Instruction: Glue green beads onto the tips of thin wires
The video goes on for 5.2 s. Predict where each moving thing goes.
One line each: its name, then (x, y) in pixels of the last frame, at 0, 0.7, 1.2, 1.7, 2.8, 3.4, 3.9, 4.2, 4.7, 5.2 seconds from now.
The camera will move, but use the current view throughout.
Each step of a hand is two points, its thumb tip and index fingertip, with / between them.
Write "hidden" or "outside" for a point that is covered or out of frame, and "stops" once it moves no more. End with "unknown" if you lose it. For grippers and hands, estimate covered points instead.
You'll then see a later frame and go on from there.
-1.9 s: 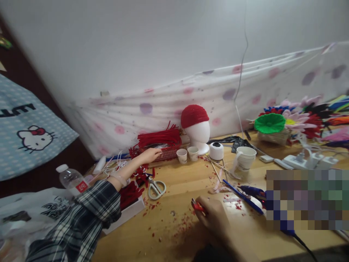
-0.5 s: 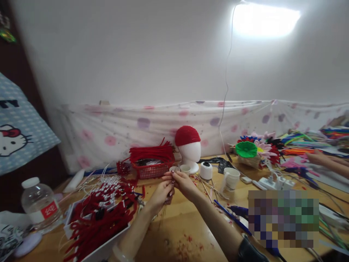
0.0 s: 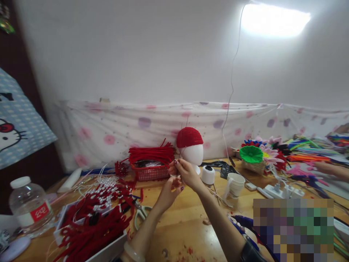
bunch of thin wires: (178, 173) (177, 184) (178, 176) (179, 172) (150, 182) (173, 203) (180, 194) (182, 194) (170, 200) (185, 187)
left hand: (186, 187)/(182, 182) (184, 184)/(182, 187) (182, 182)/(180, 190) (175, 178)/(176, 186) (157, 175)/(156, 182) (182, 186)/(180, 197) (186, 189)/(182, 201) (188, 191)/(184, 204) (178, 181)/(176, 192) (187, 189)/(185, 200)
right hand: (174, 160)/(171, 166) (172, 164)/(170, 170) (179, 160)/(173, 166) (186, 160)/(183, 164) (196, 165)/(200, 174) (176, 165)/(174, 170) (192, 154)/(197, 168) (203, 151)/(207, 165) (214, 151)/(212, 155) (190, 166)/(185, 171)

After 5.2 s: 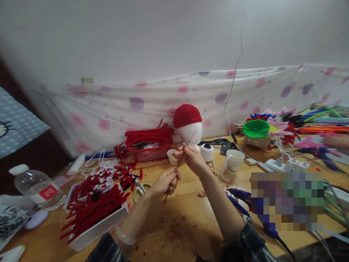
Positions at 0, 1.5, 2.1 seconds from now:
bunch of thin wires: (178, 166) (195, 159) (210, 156)
left hand: (179, 167)/(178, 178) (206, 261)/(189, 218) (178, 246)/(176, 215)
right hand: (182, 145)/(178, 151) (199, 143)/(196, 152) (205, 153)/(206, 155)

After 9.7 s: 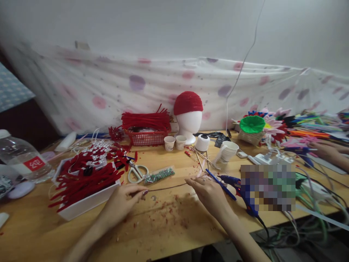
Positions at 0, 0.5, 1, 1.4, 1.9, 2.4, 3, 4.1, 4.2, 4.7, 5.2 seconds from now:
bunch of thin wires: (168, 188) (174, 191) (170, 203) (176, 214) stops
single thin wire: hidden hidden (169, 190) (171, 183) (178, 174) (186, 183) (189, 228) (191, 225) (191, 225) (186, 219) (177, 193)
left hand: (145, 192)/(149, 192) (151, 187)/(147, 184) (143, 192)/(144, 190) (146, 191)/(145, 188) (155, 179)/(155, 174) (173, 174)/(175, 173) (189, 183)/(191, 176) (194, 193)/(199, 183) (194, 193)/(199, 184) (184, 182)/(189, 182) (157, 159)/(160, 157)
right hand: (196, 183)/(186, 180) (194, 187)/(187, 187) (194, 187)/(188, 187) (197, 180)/(191, 177) (208, 174)/(211, 174) (199, 184)/(192, 187) (190, 194)/(185, 201) (192, 201)/(183, 203) (192, 200)/(182, 203) (192, 196)/(187, 208) (189, 192)/(183, 210)

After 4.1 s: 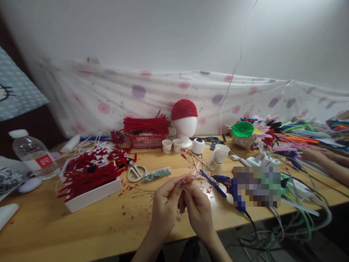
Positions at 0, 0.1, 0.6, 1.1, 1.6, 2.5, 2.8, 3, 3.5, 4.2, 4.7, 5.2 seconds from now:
single thin wire: (181, 208) (181, 208) (177, 204) (170, 185) (172, 182) (171, 180) (172, 179) (171, 181) (171, 181) (193, 164) (178, 169) (178, 169)
left hand: (183, 181)/(188, 175) (183, 181)/(189, 176) (175, 171)/(180, 173) (154, 156)/(156, 152) (156, 155)/(160, 150) (163, 153)/(166, 150) (165, 151)/(169, 150) (166, 149)/(169, 150) (171, 161)/(173, 158) (162, 190)/(161, 191) (161, 179)/(159, 182) (157, 178)/(156, 179)
right hand: (183, 190)/(175, 193) (183, 189)/(175, 192) (182, 186)/(178, 197) (180, 183)/(176, 199) (180, 189)/(177, 191) (178, 194)/(177, 193) (178, 196)/(176, 192) (176, 196)/(173, 195) (175, 194)/(171, 196) (190, 172)/(190, 174) (186, 187)/(186, 186) (214, 192)/(210, 197)

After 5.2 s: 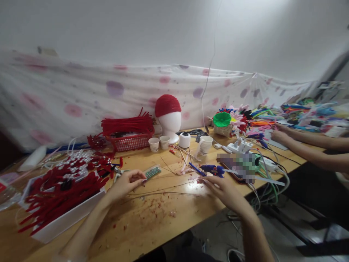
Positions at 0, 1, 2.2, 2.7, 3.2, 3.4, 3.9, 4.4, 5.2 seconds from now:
single thin wire: (166, 188) (171, 179) (159, 188) (180, 183) (182, 196) (181, 197) (174, 205) stops
left hand: (147, 180)/(146, 181) (151, 190)/(151, 191) (137, 184)/(132, 184) (171, 177)/(171, 174) (177, 179)/(179, 181) (178, 181)/(180, 183) (162, 180)/(160, 182) (160, 181)/(158, 183) (164, 182)/(162, 184)
right hand: (204, 183)/(201, 188) (261, 189)/(255, 194) (186, 177)/(181, 176) (182, 189)/(178, 197) (181, 191)/(180, 203) (182, 192)/(177, 201) (235, 196)/(236, 202) (221, 162)/(228, 149) (224, 161)/(230, 153)

